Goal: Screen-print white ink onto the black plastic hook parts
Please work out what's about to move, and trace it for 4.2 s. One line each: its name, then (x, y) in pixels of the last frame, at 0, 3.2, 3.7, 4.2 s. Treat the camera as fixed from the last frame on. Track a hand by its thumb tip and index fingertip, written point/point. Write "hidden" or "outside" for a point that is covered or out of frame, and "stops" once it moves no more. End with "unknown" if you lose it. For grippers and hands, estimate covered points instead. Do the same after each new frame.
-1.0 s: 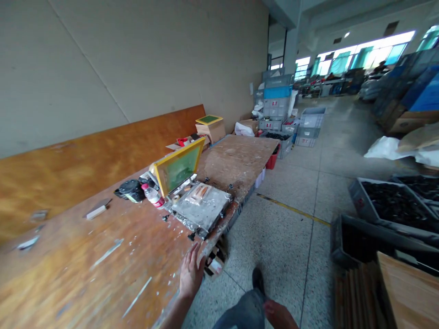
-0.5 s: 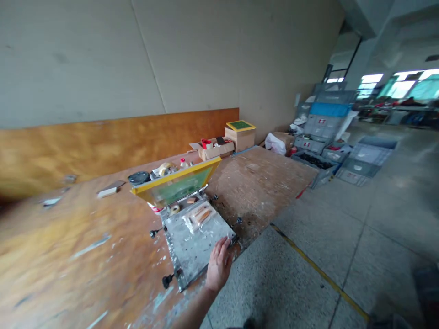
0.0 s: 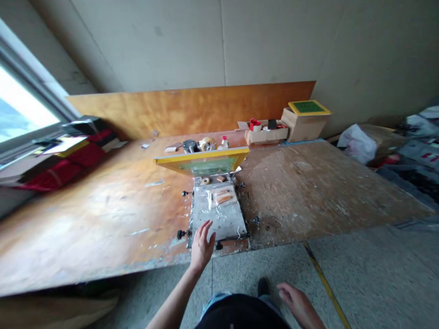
yellow-framed printing screen: (202, 164) hidden hidden (216, 185)
right hand: (280, 293)/(276, 294) (236, 195)/(235, 191) (234, 189)/(239, 191) (236, 191)/(238, 191)

